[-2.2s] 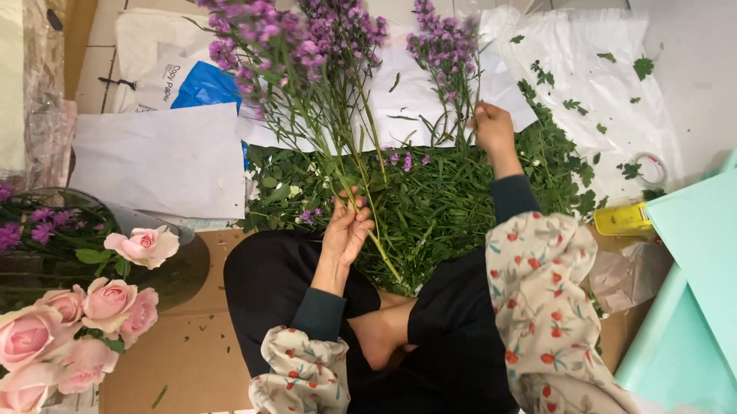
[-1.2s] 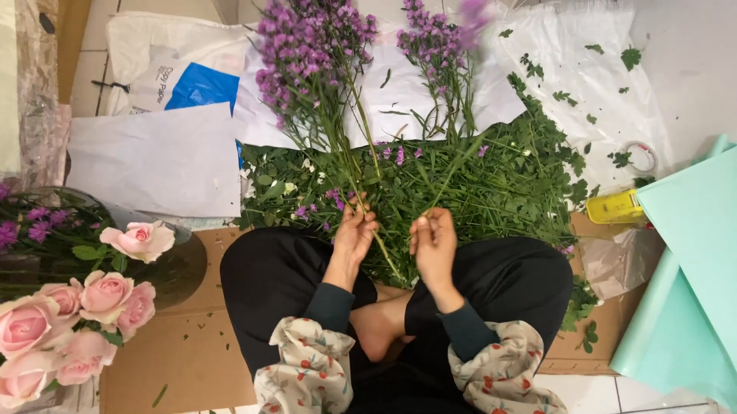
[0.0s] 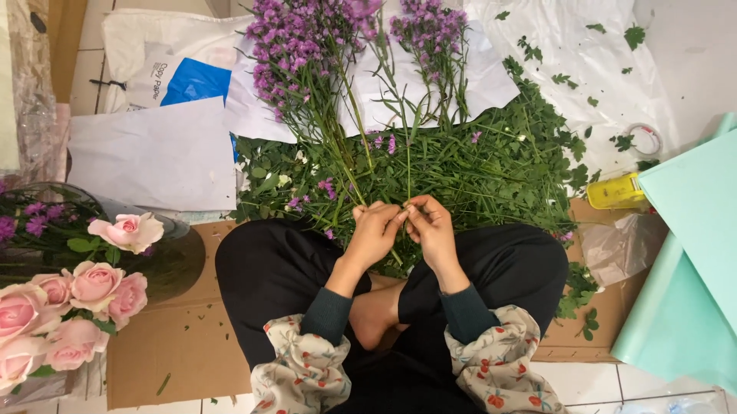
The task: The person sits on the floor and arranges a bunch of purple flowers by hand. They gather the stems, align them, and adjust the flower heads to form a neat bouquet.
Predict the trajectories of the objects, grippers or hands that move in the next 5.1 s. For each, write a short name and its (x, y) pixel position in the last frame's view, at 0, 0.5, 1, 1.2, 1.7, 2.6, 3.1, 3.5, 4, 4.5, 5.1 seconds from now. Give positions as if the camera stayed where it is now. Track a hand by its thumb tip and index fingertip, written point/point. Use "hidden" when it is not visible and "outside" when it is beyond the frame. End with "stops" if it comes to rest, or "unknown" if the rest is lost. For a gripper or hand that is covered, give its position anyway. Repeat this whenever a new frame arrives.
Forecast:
purple flower sprig: (389, 92) (393, 92) (383, 91) (375, 92) (361, 97) (341, 104) (357, 99) (351, 99) (379, 99) (374, 98) (390, 143)
left hand: (407, 211)/(398, 230) (379, 182)/(389, 184) (393, 179)/(394, 190) (368, 155)/(378, 143) (383, 158)/(389, 176) (346, 118)/(363, 114) (352, 123)/(364, 116) (361, 119)/(379, 124) (385, 142)/(398, 143) (372, 126)/(385, 127) (385, 179)/(390, 177)
right hand: (412, 207)/(408, 207) (405, 212)/(404, 207) (403, 213)/(399, 209) (401, 215)/(396, 212) (401, 216)/(395, 213) (395, 220)/(391, 219) (397, 220)/(394, 218) (399, 220)/(394, 218) (400, 220)/(395, 219) (395, 224)/(389, 224) (406, 143)/(408, 142)

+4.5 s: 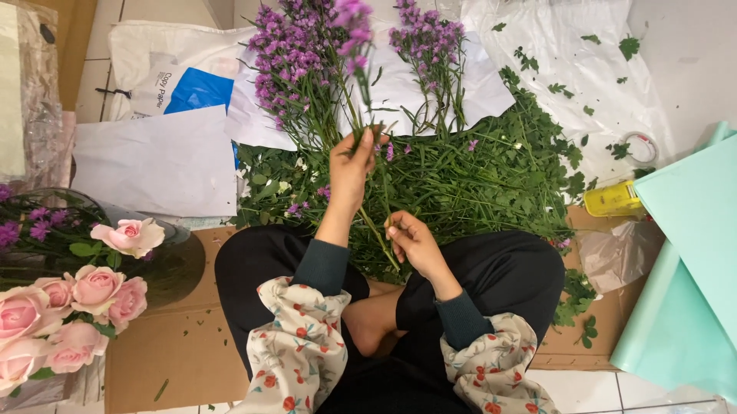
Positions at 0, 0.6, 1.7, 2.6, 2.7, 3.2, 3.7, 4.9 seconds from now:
purple flower sprig: (368, 103) (384, 147) (373, 157) (378, 163) (379, 164) (369, 166) (355, 162) (430, 64)
left hand: (366, 130)/(380, 131) (380, 182)/(385, 180) (377, 190)/(386, 197) (379, 195)/(393, 201) (378, 194)/(392, 199) (380, 195)/(389, 205) (367, 179)/(377, 184) (320, 198)/(338, 213)
right hand: (392, 227)/(386, 227) (399, 147)/(401, 146) (388, 163)/(383, 168) (399, 154)/(394, 150) (389, 168)/(386, 165) (405, 151)/(404, 134) (401, 190)/(394, 188) (462, 112)/(462, 96)

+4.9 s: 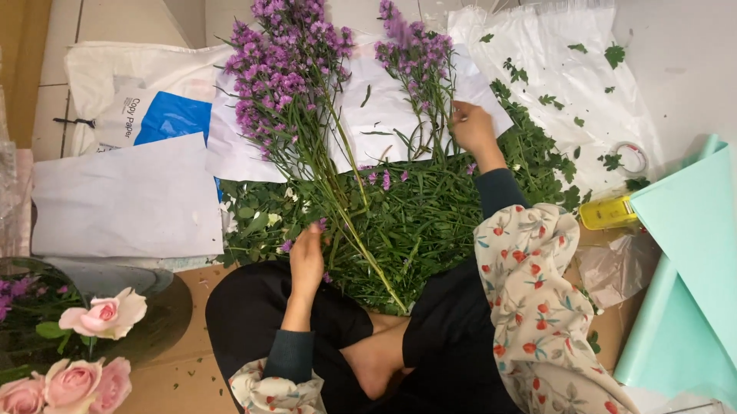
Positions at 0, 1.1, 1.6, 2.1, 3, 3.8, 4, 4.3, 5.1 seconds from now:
large branching purple flower stem: (297, 144) (297, 144) (297, 144) (297, 144) (297, 144) (297, 144) (297, 144) (297, 144) (302, 110)
left hand: (311, 228)/(330, 241) (375, 207)/(371, 223) (422, 170)/(403, 143) (418, 201)/(412, 196) (390, 161)/(385, 147) (417, 225)/(423, 222) (377, 225)/(392, 210) (330, 208)/(319, 198) (338, 221)/(337, 221)
right hand: (456, 124)/(455, 105) (450, 204)/(451, 202) (434, 156)/(438, 142) (426, 204)/(423, 201) (445, 174)/(432, 148) (442, 172)/(441, 170) (450, 184)/(444, 182) (400, 207)/(400, 200) (381, 244)/(370, 247)

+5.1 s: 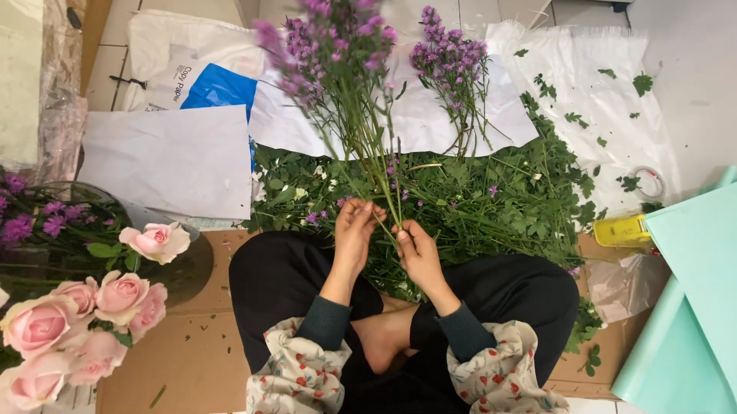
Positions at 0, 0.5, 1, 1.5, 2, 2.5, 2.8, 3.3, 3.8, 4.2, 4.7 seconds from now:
large branching purple flower stem: (351, 98) (360, 101) (358, 108) (363, 131) stops
purple flower sprig: (311, 121) (283, 135) (276, 128) (387, 139) (394, 138) (392, 139) (387, 139) (411, 138) (401, 140) (408, 140) (411, 135)
left hand: (366, 205)/(365, 205) (354, 210)/(366, 215) (357, 224)/(375, 229) (394, 235)/(408, 244) (393, 236)/(409, 234) (396, 239)/(415, 250) (397, 238)/(413, 250) (404, 242)/(418, 246) (399, 239)/(414, 245) (400, 240)/(415, 247) (397, 242)/(406, 239)
right hand: (403, 232)/(392, 233) (400, 231)/(389, 235) (394, 222)/(393, 221) (389, 187)/(389, 185) (386, 209)/(388, 208) (405, 174)/(397, 171) (398, 205)/(406, 215) (406, 161)/(420, 147) (419, 170)/(425, 170) (408, 178)/(409, 184) (405, 145)/(409, 133)

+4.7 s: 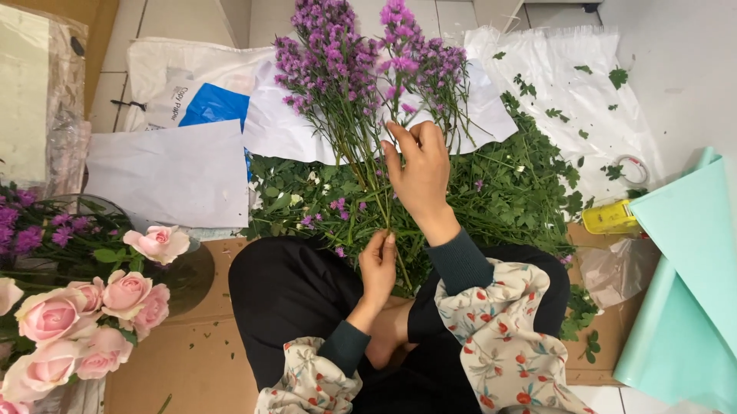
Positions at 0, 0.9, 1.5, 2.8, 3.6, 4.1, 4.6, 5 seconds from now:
purple flower sprig: (393, 132) (399, 132) (401, 138) (369, 140) (363, 136) (359, 135) (371, 142) (394, 123)
left hand: (390, 236)/(398, 234) (389, 238)/(402, 240) (389, 239)/(402, 248) (388, 240)/(398, 252) (381, 220)/(389, 234) (387, 208)/(393, 190) (385, 191)/(400, 194) (430, 185)/(434, 179)
right hand: (386, 139)/(389, 127) (393, 164)/(398, 176) (405, 146)/(401, 147) (401, 134)/(406, 109) (395, 190)/(399, 162) (388, 216)/(389, 212) (404, 237)/(404, 239) (420, 230)/(420, 226)

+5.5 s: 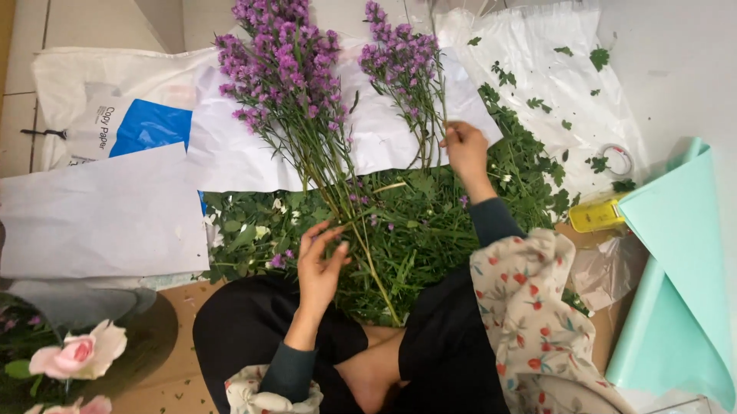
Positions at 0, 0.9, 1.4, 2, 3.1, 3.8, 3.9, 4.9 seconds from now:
large branching purple flower stem: (311, 144) (325, 129) (311, 121) (349, 113) (421, 98) (397, 111) stops
bunch of purple flowers: (271, 86) (271, 86) (271, 86) (291, 108) (297, 71) stops
left hand: (344, 246)/(341, 230) (341, 229)/(325, 210) (329, 222)/(329, 209) (345, 201)/(322, 186) (348, 155)/(334, 150) (318, 135)/(293, 133) (313, 140)/(299, 153) (308, 160)/(301, 156)
right hand: (449, 130)/(444, 128) (352, 206)/(356, 197) (351, 190)/(361, 206) (395, 224)/(401, 204) (426, 241)/(421, 233) (417, 247)/(416, 232) stops

